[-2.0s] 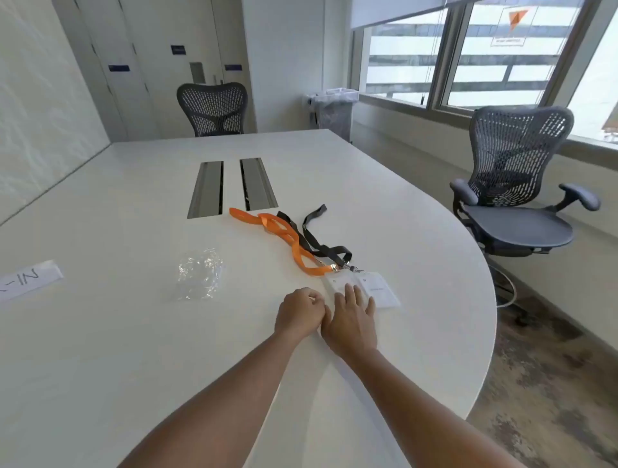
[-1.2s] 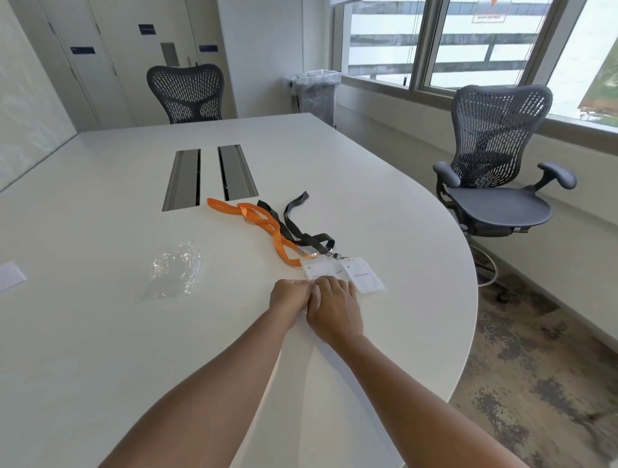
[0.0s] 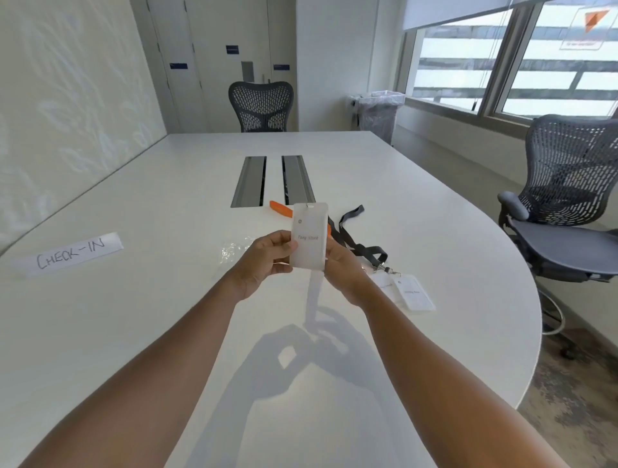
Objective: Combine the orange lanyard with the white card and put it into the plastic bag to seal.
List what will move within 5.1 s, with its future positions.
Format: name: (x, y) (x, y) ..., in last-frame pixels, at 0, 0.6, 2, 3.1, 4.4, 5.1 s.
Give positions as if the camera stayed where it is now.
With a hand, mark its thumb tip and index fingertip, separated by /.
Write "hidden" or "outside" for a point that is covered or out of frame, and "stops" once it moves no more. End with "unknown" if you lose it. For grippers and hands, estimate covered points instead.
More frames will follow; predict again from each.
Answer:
white card with orange lanyard: (309, 236) (269, 228) (289, 285) (294, 294) (320, 329) (330, 315)
left hand: (295, 243)/(302, 243) (256, 238)/(257, 233) (276, 297)/(280, 288) (281, 295)/(280, 293) (303, 317)/(296, 299) (217, 264)/(206, 267)
right hand: (306, 262)/(300, 240) (283, 261)/(273, 274) (301, 317)/(291, 315) (299, 276)/(295, 282) (315, 304)/(324, 287) (250, 268)/(255, 259)

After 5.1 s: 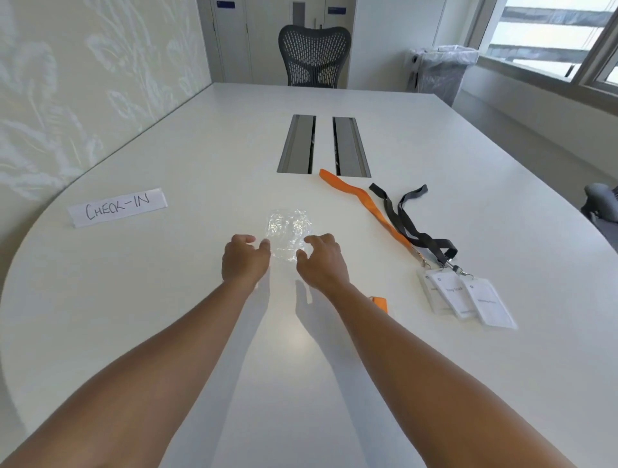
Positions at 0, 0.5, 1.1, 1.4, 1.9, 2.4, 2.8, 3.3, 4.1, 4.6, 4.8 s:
clear plastic bag: (288, 233) (286, 232) (288, 229) (284, 229) (284, 231) (286, 259) (285, 271) (291, 281) (298, 282) (301, 265) (307, 272)
left hand: (265, 239)/(252, 239) (273, 228)/(265, 240) (273, 223)/(269, 226) (265, 214)/(268, 217) (268, 216)/(266, 213) (302, 244)/(285, 247) (290, 256)/(288, 256) (285, 269)/(292, 267) (291, 260)/(293, 267) (299, 284)/(304, 231) (309, 314)/(311, 228)
right hand: (301, 249)/(306, 238) (293, 242)/(303, 233) (291, 246)/(298, 235) (299, 224)/(317, 210) (310, 224)/(307, 224) (294, 259)/(299, 263) (286, 270)/(292, 267) (290, 271)/(295, 267) (318, 266)/(317, 262) (305, 286)/(312, 241) (303, 295)/(305, 249)

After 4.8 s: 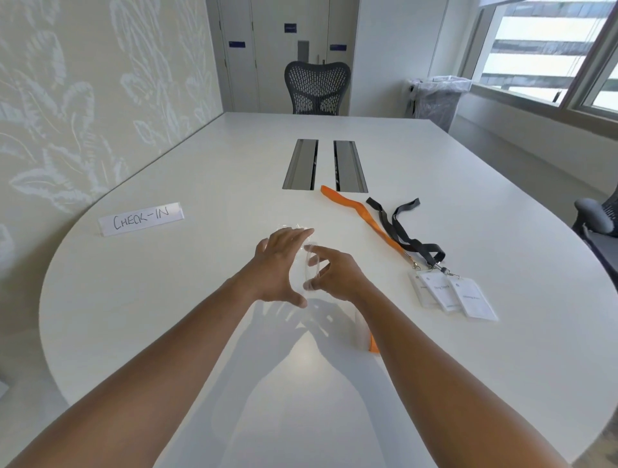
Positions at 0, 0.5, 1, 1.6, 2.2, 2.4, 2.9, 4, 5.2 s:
white card with orange lanyard: (372, 341) (372, 341) (372, 341) (373, 327) (350, 292) (338, 293) (327, 286) (322, 281) (314, 288)
clear plastic bag: (306, 267) (308, 269) (313, 294) (315, 303) (314, 308) (309, 306) (315, 301) (318, 297) (315, 305)
left hand: (308, 304)/(310, 230) (317, 289)/(316, 245) (324, 306)/(322, 266) (325, 317)/(323, 276) (332, 327)/(321, 279) (331, 324)/(317, 277) (340, 313)/(322, 269) (324, 269)/(335, 279) (312, 265)/(321, 267)
right hand: (303, 288)/(305, 248) (319, 261)/(319, 257) (379, 298)/(373, 289) (364, 305)/(364, 296) (367, 282)/(374, 283) (356, 282)/(364, 283) (341, 278)/(350, 279) (329, 267)/(339, 279) (340, 275)/(344, 269)

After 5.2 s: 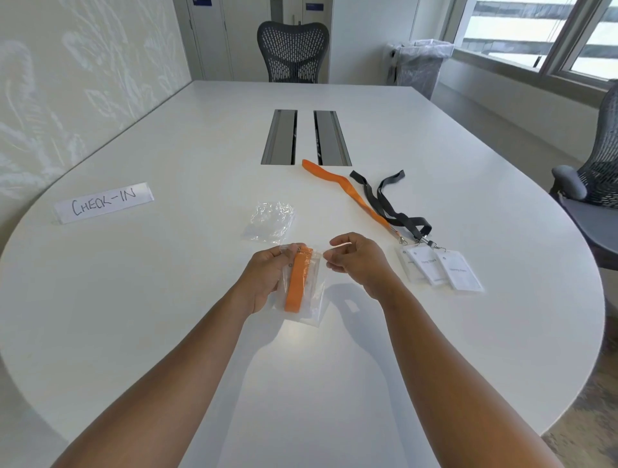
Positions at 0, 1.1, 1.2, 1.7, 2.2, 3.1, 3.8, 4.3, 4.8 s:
white card with orange lanyard: (298, 280) (302, 283) (304, 284) (306, 284) (308, 282) (293, 276) (187, 288) (138, 305) (144, 303)
clear plastic bag: (301, 288) (305, 291) (306, 291) (308, 290) (308, 288) (295, 285) (192, 297) (144, 311) (150, 311)
left hand: (296, 245)/(306, 248) (298, 251)/(297, 258) (301, 251)/(299, 259) (301, 252)/(301, 259) (293, 252)/(296, 257) (285, 239)/(294, 255) (178, 251)/(182, 269) (129, 265)/(130, 282) (127, 268)/(120, 273)
right hand: (326, 255)/(331, 248) (329, 260)/(335, 252) (331, 260)/(336, 252) (328, 259)/(335, 252) (323, 259)/(325, 259) (308, 254)/(308, 254) (208, 258)/(211, 265) (164, 284)/(168, 284) (164, 280)/(181, 276)

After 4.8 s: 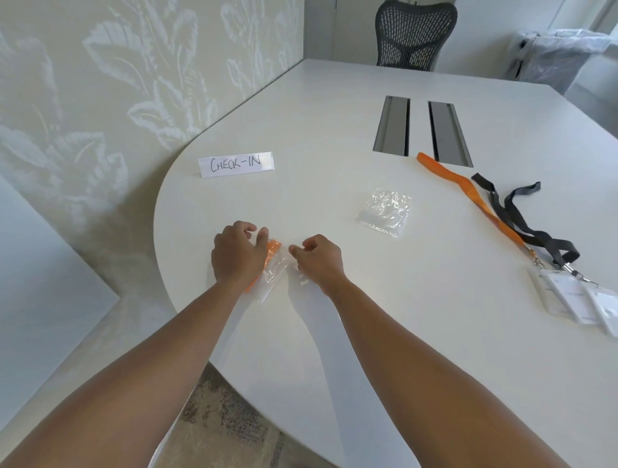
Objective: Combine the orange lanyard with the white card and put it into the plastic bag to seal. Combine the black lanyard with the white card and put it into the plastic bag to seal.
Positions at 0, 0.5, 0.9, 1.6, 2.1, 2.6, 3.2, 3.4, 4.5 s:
white card with black lanyard: (607, 309) (607, 309) (607, 309) (607, 309) (605, 301) (598, 295) (564, 216) (568, 209) (489, 171)
left hand: (263, 229)/(253, 231) (348, 216)/(342, 220) (450, 233)/(441, 236) (557, 282)/(532, 273) (560, 284)/(547, 274) (568, 286)/(560, 286) (565, 210)/(569, 214) (571, 200)/(573, 204) (472, 163)/(474, 161)
right hand: (290, 246)/(301, 246) (367, 231)/(375, 231) (470, 238)/(472, 240) (571, 286)/(574, 284) (606, 307)/outside outside outside (590, 202)/(581, 187) (543, 173)/(539, 185)

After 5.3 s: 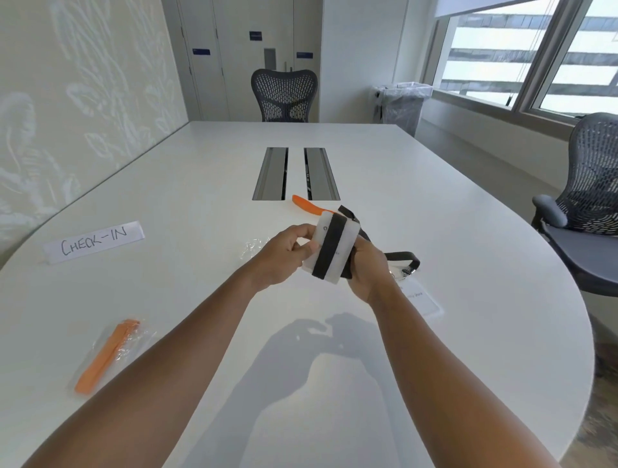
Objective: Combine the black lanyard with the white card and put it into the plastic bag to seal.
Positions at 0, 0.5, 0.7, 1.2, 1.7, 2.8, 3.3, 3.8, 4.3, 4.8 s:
white card with black lanyard: (331, 247) (322, 239) (320, 241) (312, 232) (325, 259) (356, 310) stops
left hand: (316, 239)/(325, 237) (308, 236)/(317, 231) (306, 239)/(314, 234) (297, 231)/(301, 227) (316, 255)/(317, 250) (341, 298)/(334, 292) (257, 259)/(259, 258) (244, 264)/(233, 266) (241, 263)/(239, 265) (229, 258)/(235, 253)
right hand: (344, 232)/(333, 230) (326, 269)/(320, 256) (318, 283)/(319, 258) (312, 270)/(308, 279) (326, 251)/(322, 261) (352, 289)/(356, 286) (296, 268)/(301, 263) (262, 281)/(269, 273) (263, 284)/(268, 277) (277, 268)/(308, 246)

